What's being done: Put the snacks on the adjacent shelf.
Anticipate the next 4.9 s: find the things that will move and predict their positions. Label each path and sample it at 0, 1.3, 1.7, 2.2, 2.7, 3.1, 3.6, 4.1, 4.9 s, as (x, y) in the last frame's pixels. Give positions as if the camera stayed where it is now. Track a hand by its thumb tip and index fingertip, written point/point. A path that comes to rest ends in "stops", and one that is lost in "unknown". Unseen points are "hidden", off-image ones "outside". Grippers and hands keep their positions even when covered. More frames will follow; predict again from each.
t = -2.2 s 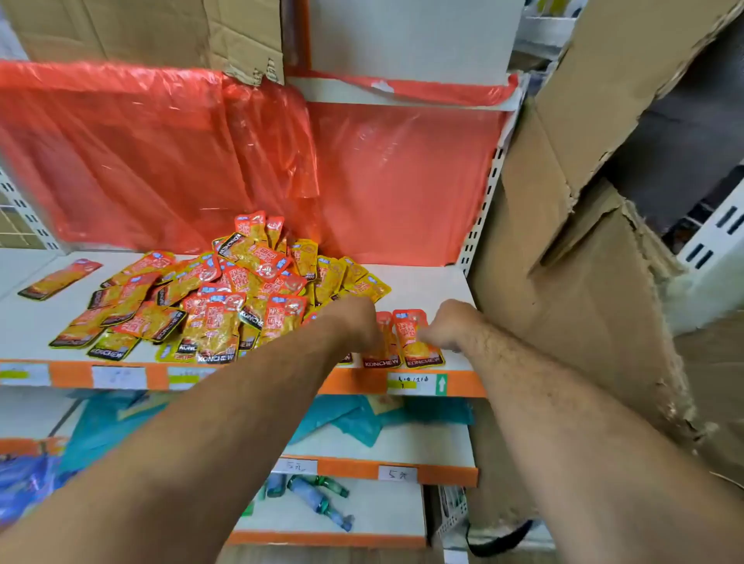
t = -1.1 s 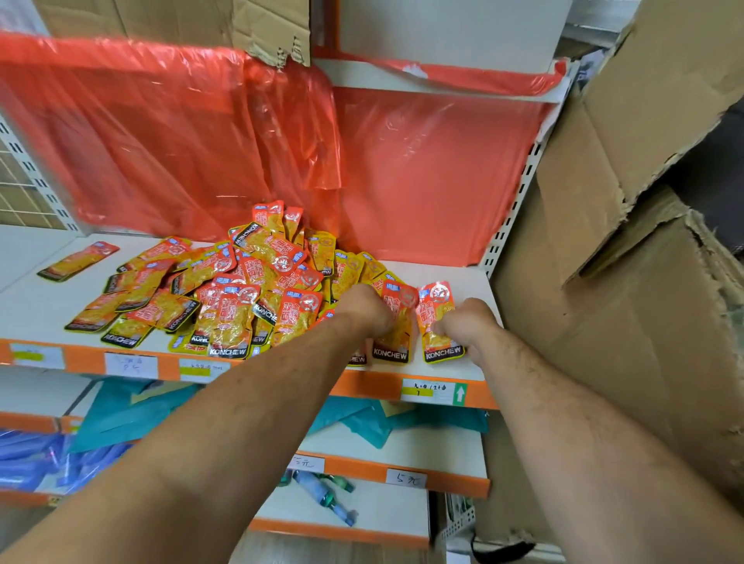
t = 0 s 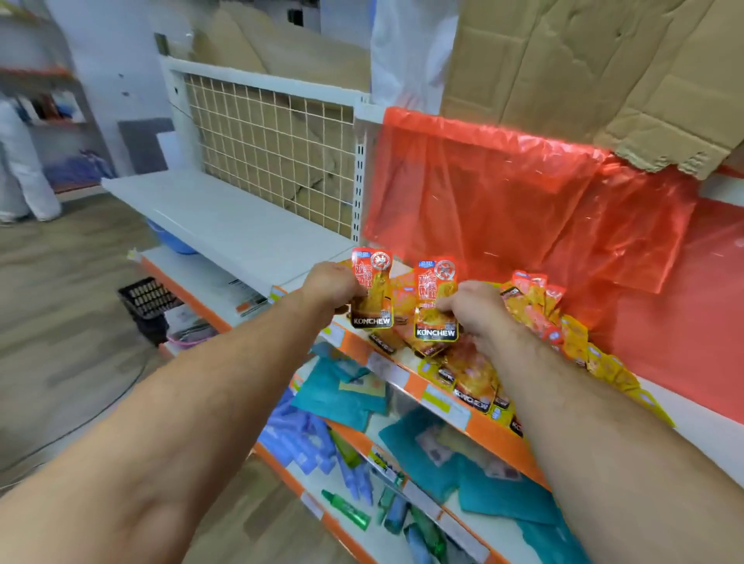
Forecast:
red and yellow snack pack: (372, 288) (134, 202) (92, 183) (118, 160) (151, 158) (165, 165) (172, 175) stops
red and yellow snack pack: (436, 299) (190, 204) (151, 187) (168, 171) (191, 165) (194, 171) (196, 176) (203, 185) (197, 185)
left hand: (364, 297)/(360, 289) (125, 206)/(115, 198) (84, 181)/(76, 176) (110, 160)/(103, 153) (143, 154)/(140, 149) (155, 160)/(157, 158) (162, 167)/(168, 165) (170, 166)/(173, 170) (168, 170)/(178, 169)
right hand: (431, 309)/(441, 299) (173, 197)/(174, 193) (128, 178)/(128, 174) (144, 162)/(145, 159) (168, 155)/(169, 150) (169, 159)/(172, 156) (171, 163)/(177, 162) (178, 170)/(188, 172) (175, 171)/(179, 172)

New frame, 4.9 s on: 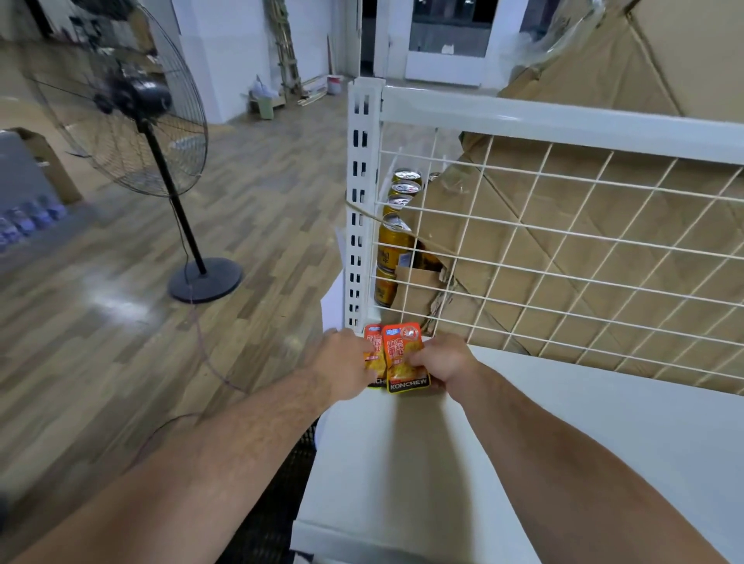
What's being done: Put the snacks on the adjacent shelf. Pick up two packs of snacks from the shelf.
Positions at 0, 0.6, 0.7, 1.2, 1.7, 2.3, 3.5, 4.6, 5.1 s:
red and yellow snack pack: (374, 355) (370, 346) (369, 345) (366, 338) stops
red and yellow snack pack: (405, 357) (401, 357) (402, 356) (383, 338) stops
left hand: (377, 366)/(373, 345) (378, 348)/(379, 325) (382, 354)/(379, 327) (459, 374)/(455, 346) outside/(722, 455) outside outside outside outside
right hand: (401, 363)/(412, 362) (413, 350)/(427, 343) (414, 352)/(426, 344) (456, 394)/(479, 355) outside outside outside outside outside

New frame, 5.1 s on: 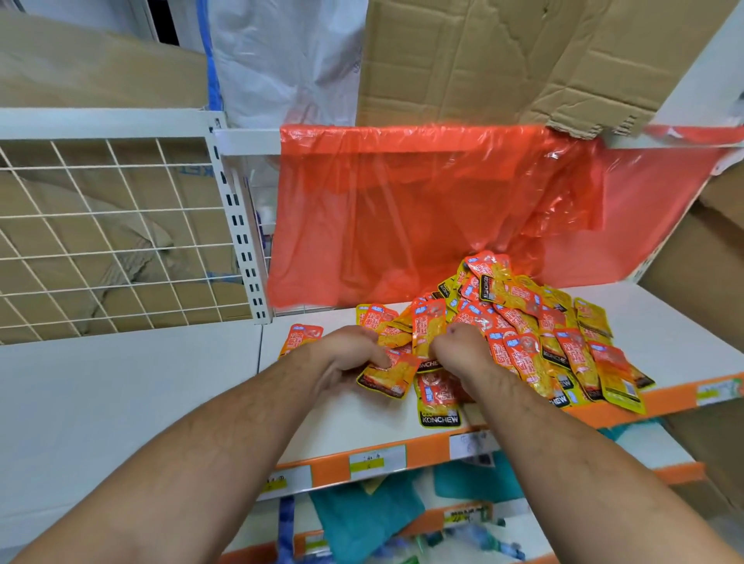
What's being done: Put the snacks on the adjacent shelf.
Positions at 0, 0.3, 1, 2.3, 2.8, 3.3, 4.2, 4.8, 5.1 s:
red and yellow snack pack: (389, 372) (370, 343) (136, 359) outside outside outside outside outside outside
red and yellow snack pack: (429, 333) (424, 317) (178, 346) outside outside outside outside outside outside
left hand: (396, 372)/(389, 348) (366, 349)/(367, 337) (126, 366)/(125, 354) outside outside outside outside outside outside
right hand: (438, 348)/(449, 341) (426, 320)/(436, 332) (203, 358)/(200, 359) outside outside outside outside outside outside

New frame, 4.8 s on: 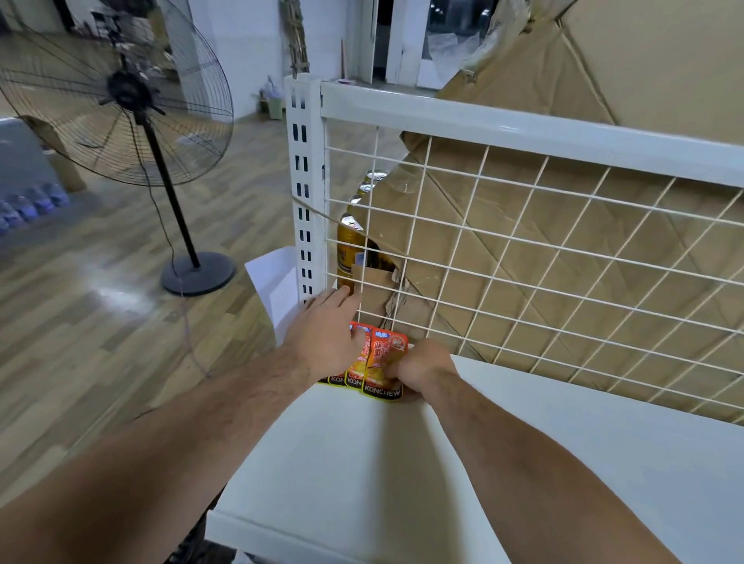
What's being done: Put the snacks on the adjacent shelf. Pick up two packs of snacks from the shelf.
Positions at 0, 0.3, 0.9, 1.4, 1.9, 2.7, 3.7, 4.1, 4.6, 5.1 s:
red and yellow snack pack: (358, 358) (356, 359) (350, 341) stops
red and yellow snack pack: (385, 364) (383, 363) (377, 354) (372, 346) stops
left hand: (361, 323)/(358, 285) (365, 322)/(363, 288) (436, 363)/(441, 330) (678, 512)/(662, 446) outside outside outside outside outside outside
right hand: (389, 372)/(395, 369) (388, 368)/(397, 372) (446, 391)/(469, 351) (697, 546)/(730, 488) outside outside outside outside outside outside

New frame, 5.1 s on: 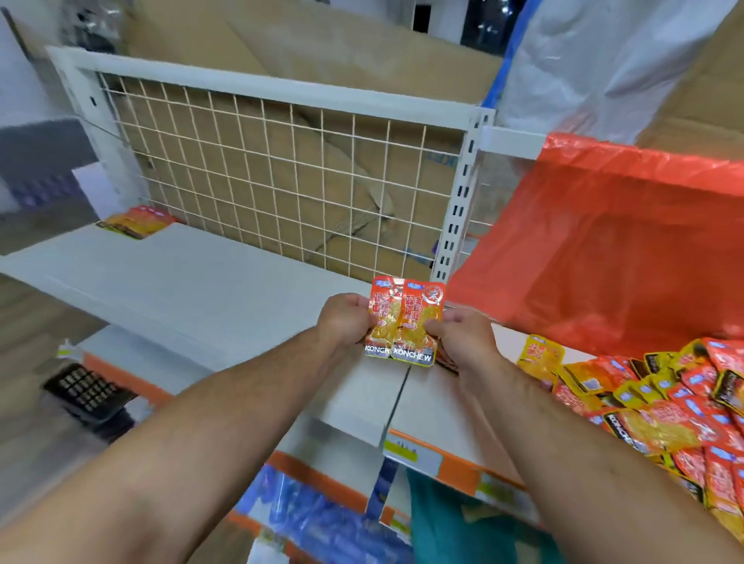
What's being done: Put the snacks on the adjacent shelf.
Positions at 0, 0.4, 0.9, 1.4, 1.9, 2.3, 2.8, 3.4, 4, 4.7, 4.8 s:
red and yellow snack pack: (384, 316) (250, 308) (81, 285) (88, 251) (137, 234) (144, 229) (146, 229) (130, 222) stops
red and yellow snack pack: (418, 322) (284, 310) (115, 279) (124, 242) (150, 221) (155, 217) (154, 221) (147, 225) (151, 230) (141, 228) (141, 228)
left hand: (369, 324)/(374, 317) (241, 311)/(238, 304) (69, 290)/(64, 282) (78, 251)/(74, 243) (121, 225)/(125, 223) (131, 218)/(133, 217) (130, 218)/(137, 215) (128, 197)/(140, 182) (125, 201)/(136, 186) (141, 211)/(158, 196) (147, 217)/(166, 202)
right hand: (420, 328)/(425, 330) (292, 310)/(297, 309) (131, 279)/(131, 279) (136, 243)/(138, 242) (161, 224)/(162, 221) (171, 223)/(166, 218) (167, 225)/(168, 222) (159, 230)/(160, 228) (160, 224)/(169, 231) (151, 229)/(175, 218) (154, 236)/(178, 219)

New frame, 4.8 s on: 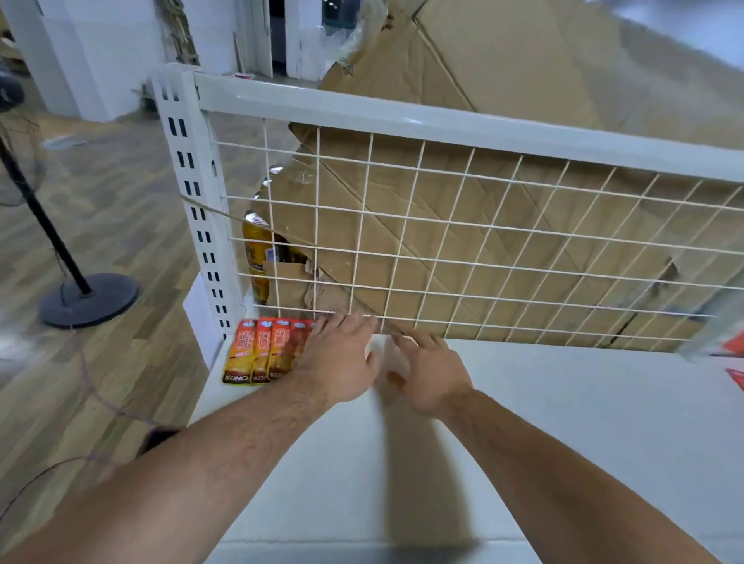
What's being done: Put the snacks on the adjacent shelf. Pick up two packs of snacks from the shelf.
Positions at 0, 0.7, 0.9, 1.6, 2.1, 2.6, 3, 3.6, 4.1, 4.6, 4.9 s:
red and yellow snack pack: hidden hidden hidden outside outside outside outside outside outside outside (637, 512)
red and yellow snack pack: hidden hidden hidden hidden outside outside outside outside outside (705, 446) (604, 461)
left hand: (374, 346)/(373, 311) (672, 455)/(647, 400) outside outside outside outside outside outside outside outside (628, 537)/(636, 526)
right hand: (387, 371)/(392, 331) (691, 478)/(698, 422) outside outside outside outside outside outside outside outside (683, 494)/(722, 501)

